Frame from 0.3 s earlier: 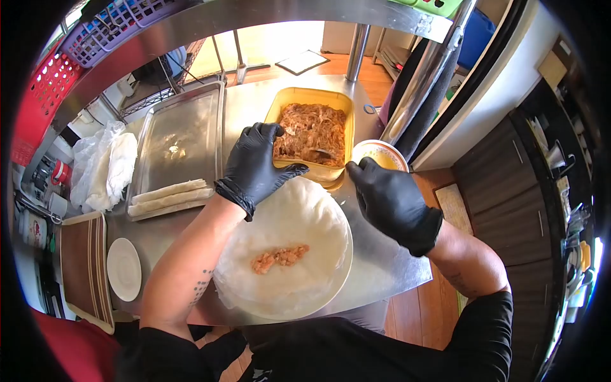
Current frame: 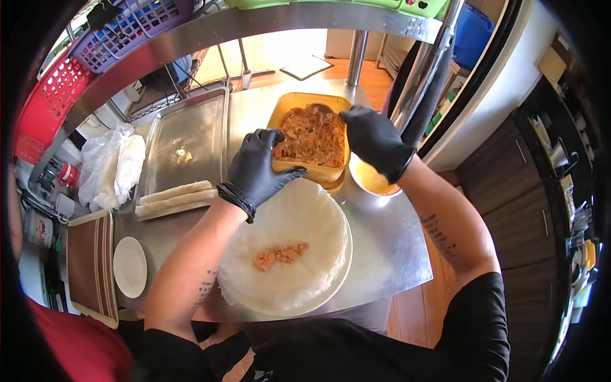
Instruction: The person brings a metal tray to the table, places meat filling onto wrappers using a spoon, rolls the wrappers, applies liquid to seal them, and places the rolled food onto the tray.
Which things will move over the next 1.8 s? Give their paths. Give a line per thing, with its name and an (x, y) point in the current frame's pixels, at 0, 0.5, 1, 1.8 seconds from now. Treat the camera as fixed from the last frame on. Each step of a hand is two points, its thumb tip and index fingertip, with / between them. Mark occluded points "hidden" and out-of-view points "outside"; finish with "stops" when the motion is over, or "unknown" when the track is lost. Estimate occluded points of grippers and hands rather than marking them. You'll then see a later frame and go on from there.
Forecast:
metal spoon: (329, 112) (306, 128) (328, 150) (335, 135)
yellow container of meat filling: (310, 136) (309, 137) (305, 135) (296, 142)
left hand: (299, 171)/(280, 137) (296, 177)/(281, 129) (290, 174)/(272, 120) (274, 172)/(247, 114)
right hand: (354, 127)/(348, 124) (341, 139)/(330, 131) (365, 145)/(344, 145) (363, 132)/(354, 130)

